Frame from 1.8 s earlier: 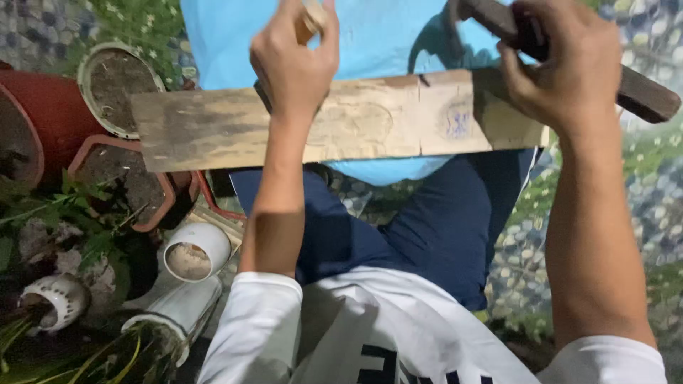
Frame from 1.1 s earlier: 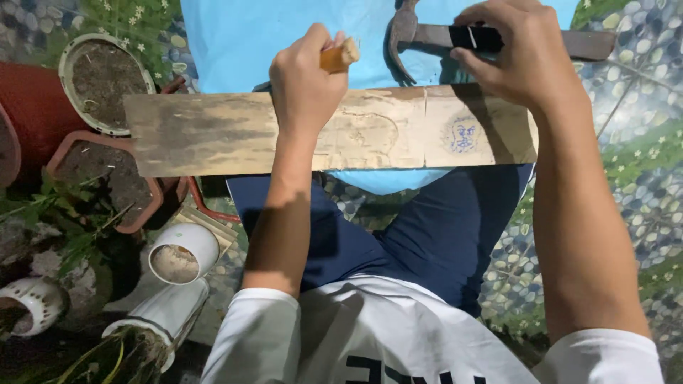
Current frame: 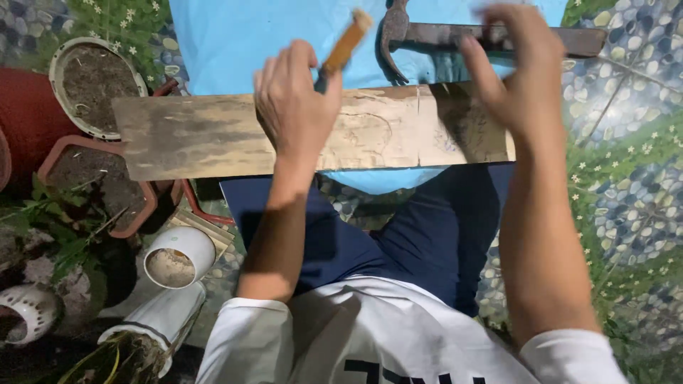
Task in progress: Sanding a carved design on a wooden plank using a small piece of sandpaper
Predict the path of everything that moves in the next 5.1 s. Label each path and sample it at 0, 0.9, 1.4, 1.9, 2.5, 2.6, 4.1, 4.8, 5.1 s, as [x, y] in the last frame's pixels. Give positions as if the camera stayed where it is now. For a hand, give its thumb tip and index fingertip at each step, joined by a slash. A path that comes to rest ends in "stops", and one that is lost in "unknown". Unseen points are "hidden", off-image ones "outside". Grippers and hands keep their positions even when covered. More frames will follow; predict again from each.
chisel with wooden handle: [320, 81] [279, 53] [279, 53] [279, 53] [279, 53] [279, 53] [279, 53] [231, 57] [247, 39]
folded piece of sandpaper: hidden hidden [468, 107] [540, 104] [473, 96] [466, 102] [467, 108] [520, 66] [498, 51]
left hand: [331, 60]/[319, 78] [350, 80]/[342, 75] [358, 96]/[350, 102] [328, 100]/[318, 91] [336, 110]/[327, 93] [336, 111]/[327, 94] [382, 148]/[354, 92] [315, 70]/[266, 26] [281, 42]/[248, 27]

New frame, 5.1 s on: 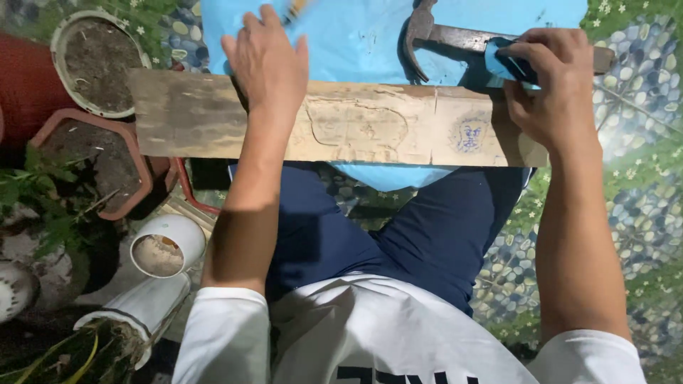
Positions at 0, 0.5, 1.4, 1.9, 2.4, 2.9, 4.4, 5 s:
claw hammer with dark handle: [482, 43] [490, 24] [474, 21] stops
chisel with wooden handle: [280, 21] outside [357, 9] [288, 26] stops
folded piece of sandpaper: [512, 61] [504, 33] [558, 92] [511, 99] [483, 101] [475, 93] [477, 96] [472, 94]
left hand: [303, 33]/[273, 14] [348, 8]/[350, 7] [373, 38]/outside [354, 49]/[316, 9] [396, 108]/[378, 79] [398, 113]/[383, 82] [393, 114]/[383, 84] [393, 113]/[381, 84]
right hand: [507, 68]/[506, 49] [503, 55]/[505, 19] [538, 96]/[548, 82] [501, 106]/[512, 83] [477, 108]/[483, 97] [473, 101]/[483, 92] [484, 101]/[480, 88] [477, 103]/[475, 90]

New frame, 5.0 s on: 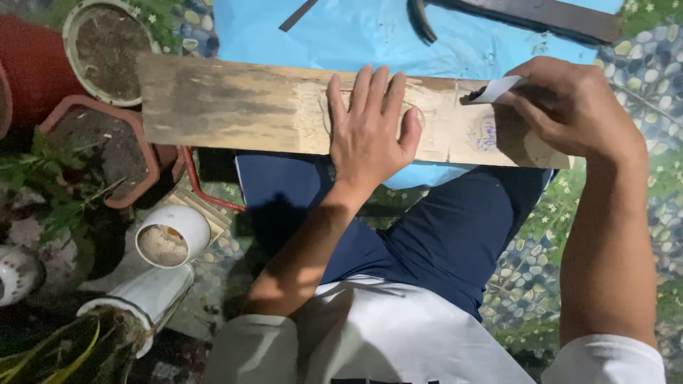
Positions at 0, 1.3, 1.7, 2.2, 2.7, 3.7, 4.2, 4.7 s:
folded piece of sandpaper: [498, 91] [496, 92] [479, 93] [503, 93] [479, 95] [492, 92] stops
right hand: [503, 100]/[501, 86] [502, 98]/[493, 89] [499, 98]/[488, 87] [514, 98]/[506, 87] [495, 100]/[486, 88] [505, 98]/[499, 89] stops

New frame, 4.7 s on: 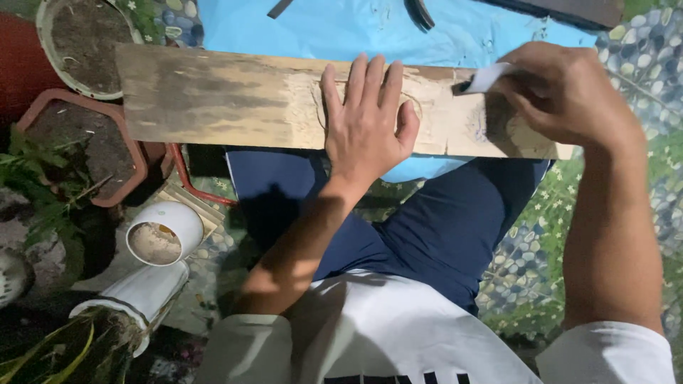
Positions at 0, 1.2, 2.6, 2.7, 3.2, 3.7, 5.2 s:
folded piece of sandpaper: [489, 79] [474, 89] [572, 57] [555, 64] [494, 81] [477, 87] [484, 88]
right hand: [502, 88]/[496, 74] [493, 92]/[482, 84] [564, 65]/[573, 61] [550, 72]/[561, 66] [494, 88]/[496, 75] [490, 89]/[481, 78] [493, 95]/[484, 82]

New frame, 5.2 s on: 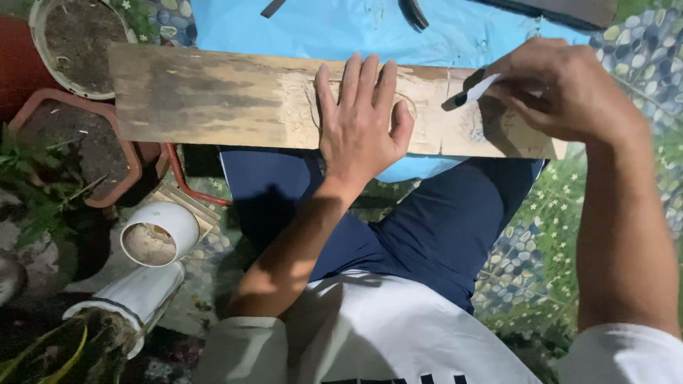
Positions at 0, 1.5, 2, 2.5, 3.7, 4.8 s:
folded piece of sandpaper: [479, 89] [529, 59] [546, 71] [550, 89] [515, 86] [512, 82]
right hand: [488, 95]/[479, 82] [531, 68]/[542, 60] [542, 78]/[566, 78] [535, 97]/[549, 74] [501, 89]/[508, 80] [510, 77]/[504, 77]

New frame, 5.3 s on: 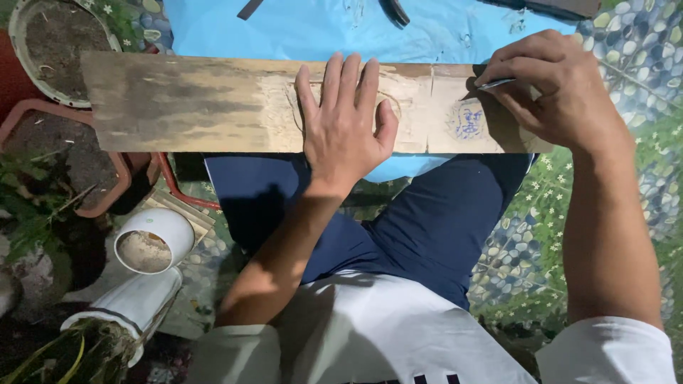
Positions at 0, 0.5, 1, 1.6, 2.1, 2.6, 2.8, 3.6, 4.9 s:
folded piece of sandpaper: [499, 83] [499, 84] [493, 88] [492, 91] [493, 91] [494, 92] [493, 92] [484, 94] [479, 76]
right hand: [489, 88]/[483, 78] [489, 88]/[482, 80] [486, 89]/[479, 81] [487, 82]/[478, 83] [487, 86]/[481, 83] [485, 86]/[482, 83] [487, 84]/[482, 81] [486, 103]/[475, 83] [474, 80]/[470, 73]

